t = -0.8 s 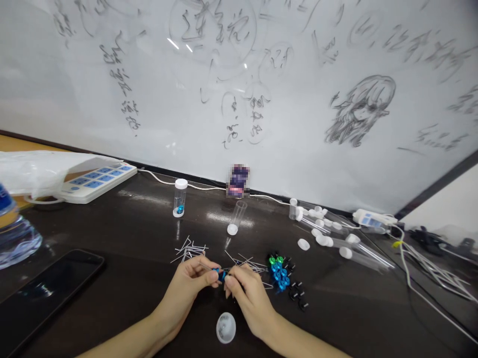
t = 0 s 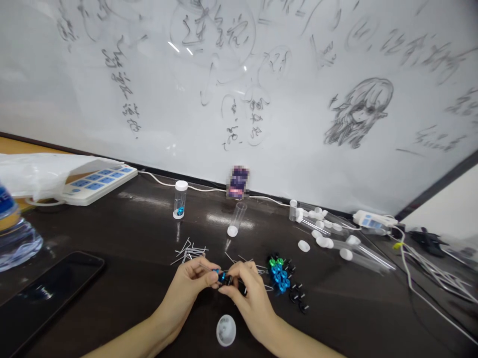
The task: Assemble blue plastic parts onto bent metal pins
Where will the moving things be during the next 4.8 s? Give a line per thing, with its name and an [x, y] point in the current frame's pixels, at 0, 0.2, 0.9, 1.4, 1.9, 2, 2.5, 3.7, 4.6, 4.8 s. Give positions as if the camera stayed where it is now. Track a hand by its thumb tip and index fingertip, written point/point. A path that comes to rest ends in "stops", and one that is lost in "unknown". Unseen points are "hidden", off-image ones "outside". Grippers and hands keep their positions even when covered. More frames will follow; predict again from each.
right hand: [222, 283]/[229, 290] [223, 279]/[228, 295] [219, 285]/[227, 288] [225, 280]/[226, 284] [224, 283]/[226, 280] [232, 281]/[230, 282] [256, 255]/[251, 275] [225, 279]/[226, 285] [233, 273]/[225, 286] [234, 274]/[226, 297]

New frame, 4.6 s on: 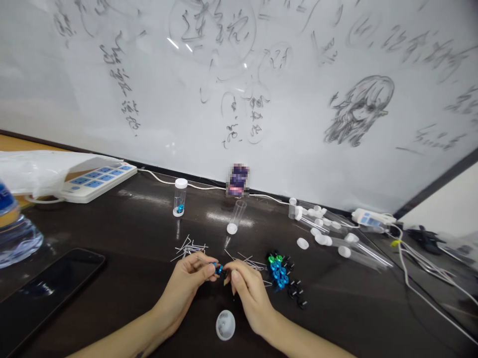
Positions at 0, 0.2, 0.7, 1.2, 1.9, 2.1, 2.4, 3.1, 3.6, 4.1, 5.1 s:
right hand: [233, 270]/[224, 282] [233, 271]/[225, 292] [239, 285]/[216, 289] [243, 263]/[224, 267] [241, 264]/[222, 272] [240, 265]/[221, 275] [239, 265]/[220, 278] [236, 279]/[214, 288] [244, 268]/[224, 265] [242, 263]/[225, 268] [243, 263]/[225, 268]

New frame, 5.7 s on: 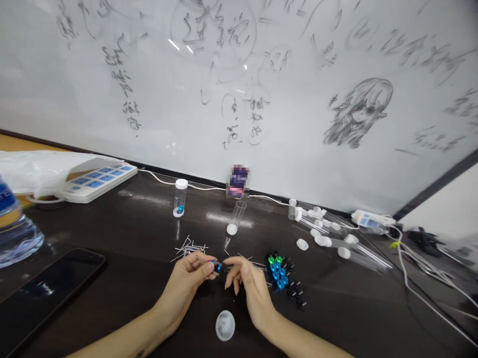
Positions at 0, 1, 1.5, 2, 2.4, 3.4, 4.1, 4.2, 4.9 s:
right hand: [243, 264]/[225, 266] [229, 270]/[226, 293] [225, 273]/[225, 290] [223, 274]/[225, 277] [221, 278]/[227, 274] [228, 270]/[227, 280] [228, 271]/[228, 292] [228, 272]/[228, 291] [226, 276]/[226, 274]

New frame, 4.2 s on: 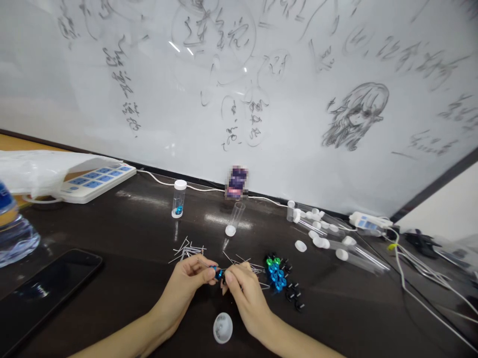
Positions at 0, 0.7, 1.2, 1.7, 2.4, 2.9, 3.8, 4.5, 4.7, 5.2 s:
right hand: [226, 273]/[226, 293] [224, 278]/[224, 275] [225, 278]/[223, 280] [224, 278]/[224, 289] [223, 277]/[224, 288] [224, 277]/[223, 285] [227, 278]/[225, 278] [225, 274]/[227, 291] [222, 278]/[225, 284] [224, 278]/[225, 285]

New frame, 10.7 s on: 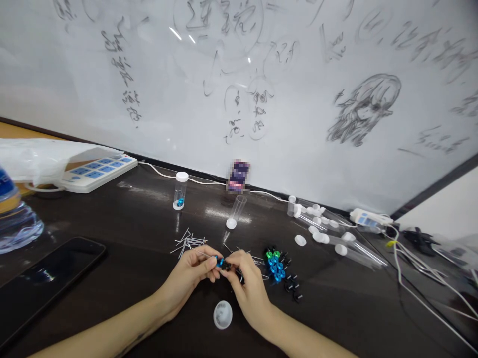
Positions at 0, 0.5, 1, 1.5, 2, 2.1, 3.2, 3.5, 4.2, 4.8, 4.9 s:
right hand: [228, 268]/[224, 269] [229, 269]/[225, 269] [228, 269]/[225, 271] [227, 269]/[225, 272] [231, 266]/[227, 281] [231, 264]/[229, 285] [226, 266]/[227, 273] [226, 265]/[226, 263] [226, 265]/[226, 275] [227, 268]/[226, 267] [226, 268]/[227, 270]

